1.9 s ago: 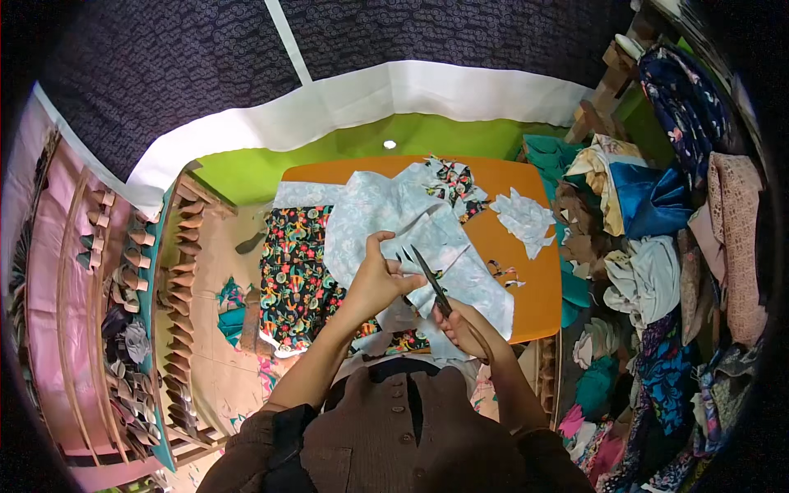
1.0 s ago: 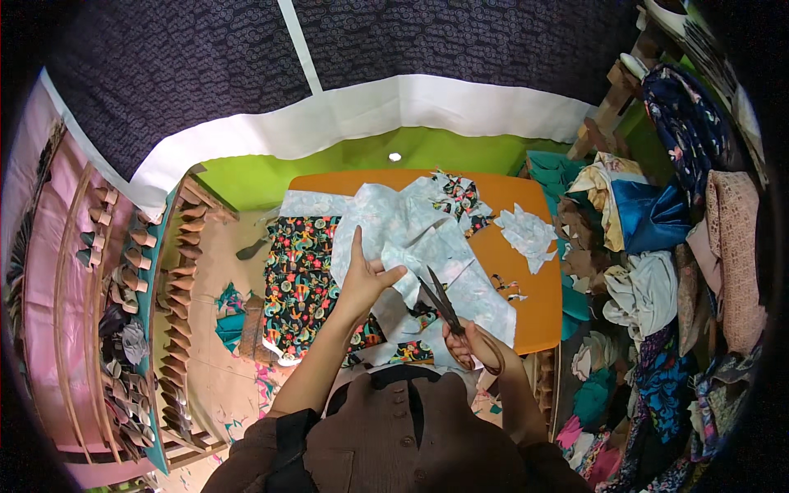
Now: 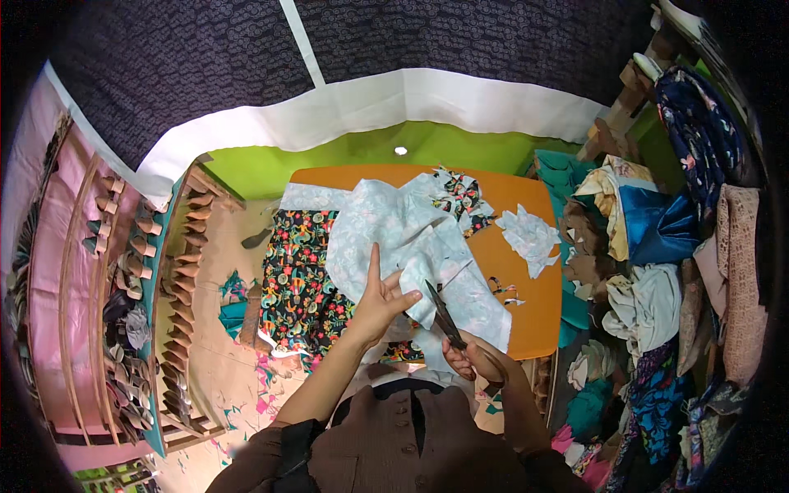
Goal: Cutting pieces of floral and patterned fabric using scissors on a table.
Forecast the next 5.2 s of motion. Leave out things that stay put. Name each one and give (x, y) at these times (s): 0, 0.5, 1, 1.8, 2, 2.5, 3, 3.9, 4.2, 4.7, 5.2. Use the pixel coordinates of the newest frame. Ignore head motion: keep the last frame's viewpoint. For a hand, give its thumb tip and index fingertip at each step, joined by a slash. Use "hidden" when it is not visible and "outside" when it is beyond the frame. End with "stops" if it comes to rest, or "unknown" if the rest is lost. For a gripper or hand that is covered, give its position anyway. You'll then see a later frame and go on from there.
large metal scissors: (452, 333) (446, 321) stops
left hand: (417, 294)/(373, 248) (431, 309)/(386, 252) (432, 298)/(389, 251) (429, 299)/(392, 255) (430, 301)/(394, 257) (434, 300)/(400, 260) (431, 307)/(405, 263) (426, 297)/(390, 261) (428, 296)/(388, 257) (430, 297)/(392, 257) (430, 300)/(397, 258)
right hand: (473, 338)/(444, 352) (462, 335)/(435, 337) (463, 332)/(440, 335) (455, 332)/(434, 326) (456, 334)/(435, 324) (457, 327)/(432, 327) (451, 327)/(433, 316) (450, 325)/(432, 324) (446, 327)/(431, 323) stops

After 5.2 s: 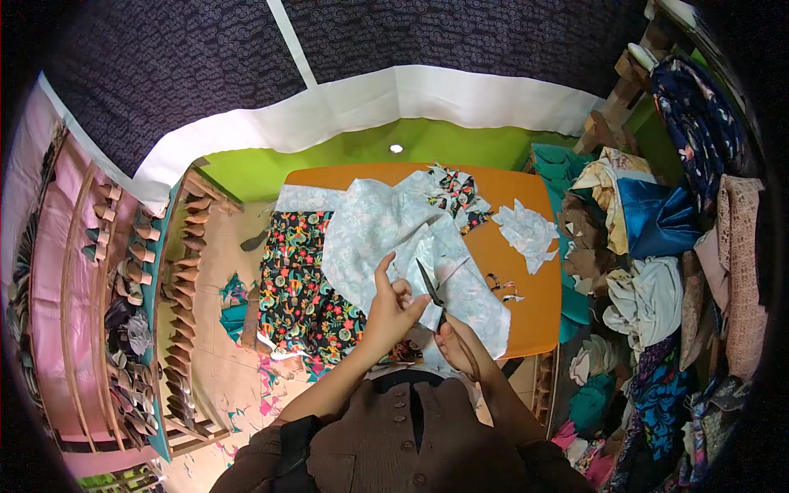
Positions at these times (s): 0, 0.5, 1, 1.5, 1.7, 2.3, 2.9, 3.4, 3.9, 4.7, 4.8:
large metal scissors: (441, 314) (437, 314) (444, 314) (444, 314) (443, 314) (443, 314) (442, 316) (454, 316) (472, 312) (493, 310) (492, 310)
large floral fabric with pale reverse side: (385, 245) (384, 245) (383, 245) (384, 246) (383, 246) (384, 247) (384, 249) (387, 249) (391, 249) (401, 249) (402, 248)
left hand: (426, 299)/(392, 257) (419, 288)/(395, 259) (420, 290)/(415, 299) (422, 294)/(417, 301) (422, 295)/(421, 299) (428, 299)/(426, 303) (427, 304)/(425, 300) (429, 291)/(424, 294) (447, 284)/(446, 290) (475, 289)/(464, 301) (475, 289)/(465, 301)
right hand: (440, 325)/(429, 319) (440, 330)/(428, 323) (443, 326)/(430, 318) (452, 324)/(431, 324) (449, 322)/(430, 325) (456, 319)/(427, 325) (451, 325)/(436, 334) (464, 331)/(449, 334) (484, 324)/(467, 331) (508, 314)/(485, 331) (507, 313)/(486, 331)

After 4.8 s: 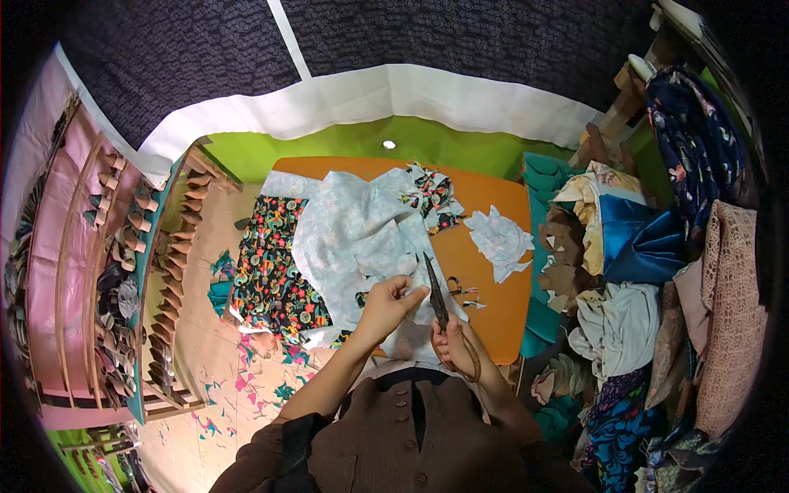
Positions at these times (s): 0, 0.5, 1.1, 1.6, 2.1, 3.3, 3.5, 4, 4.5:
large metal scissors: (440, 312) (439, 309) (442, 310) (439, 315) (438, 318) (444, 315) (448, 317) (457, 320) (469, 321)
left hand: (424, 289)/(414, 300) (423, 281)/(405, 294) (422, 284)/(417, 292) (424, 291)/(413, 297) (421, 299)/(410, 307) (428, 292)/(423, 292) (432, 295)/(426, 295) (442, 300)/(433, 302) (452, 304)/(441, 307)
right hand: (453, 317)/(433, 333) (441, 321)/(434, 330) (446, 328)/(436, 328) (446, 327)/(434, 335) (439, 335)/(432, 335) (453, 329)/(440, 333) (460, 331)/(441, 333) (470, 333)/(453, 337) (481, 335)/(467, 340)

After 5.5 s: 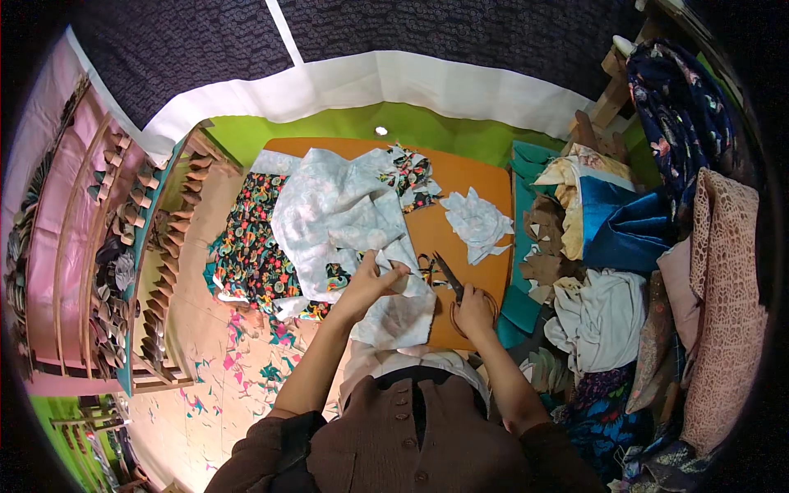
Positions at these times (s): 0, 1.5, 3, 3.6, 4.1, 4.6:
large floral fabric with pale reverse side: (333, 219) (333, 219) (321, 213) (306, 207) stops
small pale fabric cutout: (393, 263) (469, 233) hidden hidden hidden hidden
left hand: (396, 262)/(394, 257) (456, 234)/(450, 237) (339, 258)/(337, 246) (334, 222)/(353, 228) (324, 228)/(345, 233) (319, 230)/(336, 232)
right hand: (456, 304)/(468, 291) (500, 229)/(500, 229) (383, 243)/(384, 234) (353, 234)/(356, 224) (372, 245)/(365, 242) (358, 246)/(363, 237)

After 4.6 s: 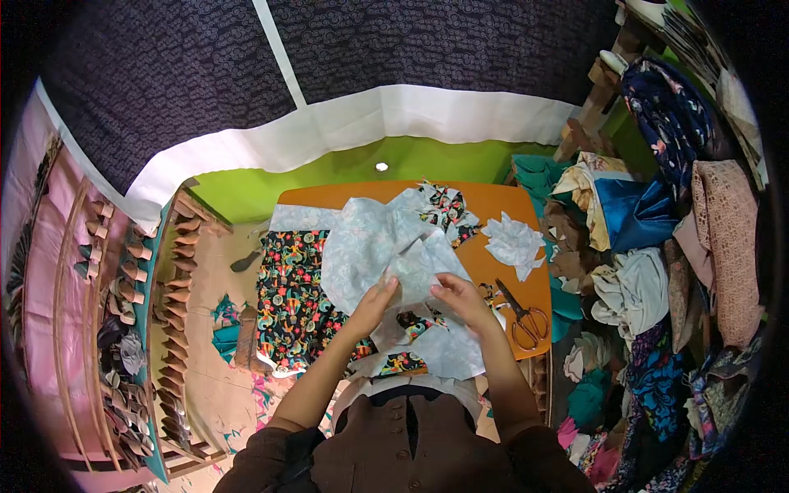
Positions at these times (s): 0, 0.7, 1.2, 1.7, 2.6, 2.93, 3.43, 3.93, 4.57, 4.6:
large metal scissors: (518, 311) (518, 311) (518, 309) (527, 312) (527, 312) (519, 314) (517, 306) (496, 313) (457, 324) (455, 322)
large floral fabric with pale reverse side: (380, 260) (381, 266) (387, 266) (396, 264) (396, 264) (394, 265) (396, 265) (398, 262) (384, 261) (385, 261)
left hand: (393, 279)/(402, 278) (430, 322)/(431, 330) (415, 295)/(429, 303) (441, 300)/(452, 315) (436, 287)/(434, 280) (420, 285)/(426, 282) (437, 288)/(446, 289) (433, 283)/(430, 267) (413, 290)/(407, 269) (416, 294)/(409, 270)
right hand: (435, 286)/(432, 277) (439, 283)/(438, 280) (519, 317)/(525, 306) (470, 278)/(469, 268) (497, 299)/(496, 280) (515, 331)/(524, 308) (513, 322)/(524, 304) (490, 313)/(479, 319) (467, 333)/(441, 334) (468, 331)/(440, 332)

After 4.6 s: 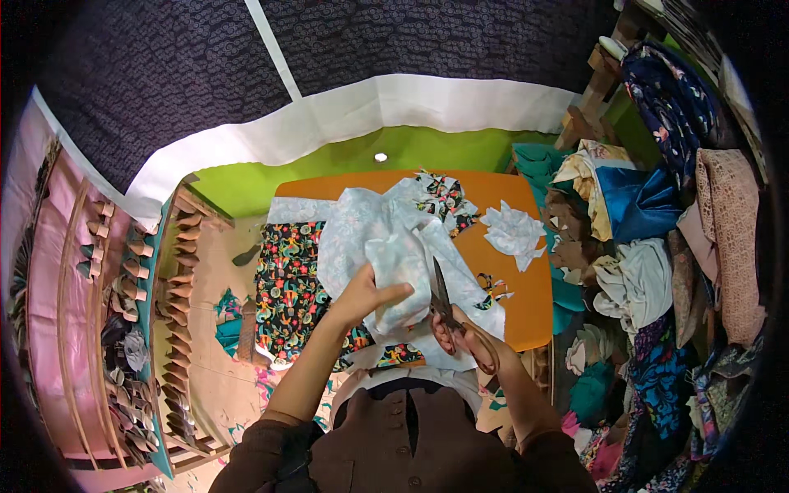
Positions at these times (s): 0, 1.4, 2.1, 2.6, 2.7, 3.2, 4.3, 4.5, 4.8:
large metal scissors: (446, 314) (436, 301) (438, 301) (438, 297) (440, 297) (426, 297) (423, 312) (425, 314) (443, 315)
left hand: (407, 285)/(401, 260) (425, 293)/(390, 225) (406, 264)/(369, 214) (409, 271)/(373, 208) (403, 265)/(368, 209) (401, 276)/(415, 274) (405, 275)/(401, 271) (412, 284)/(410, 287) (421, 295)/(413, 296)
right hand: (461, 323)/(434, 324) (455, 295)/(415, 304) (437, 302)/(421, 308) (442, 302)/(426, 305) (442, 302)/(426, 306) (445, 311)/(415, 311) (422, 331)/(416, 313) (433, 331)/(420, 315) (452, 332)/(442, 331)

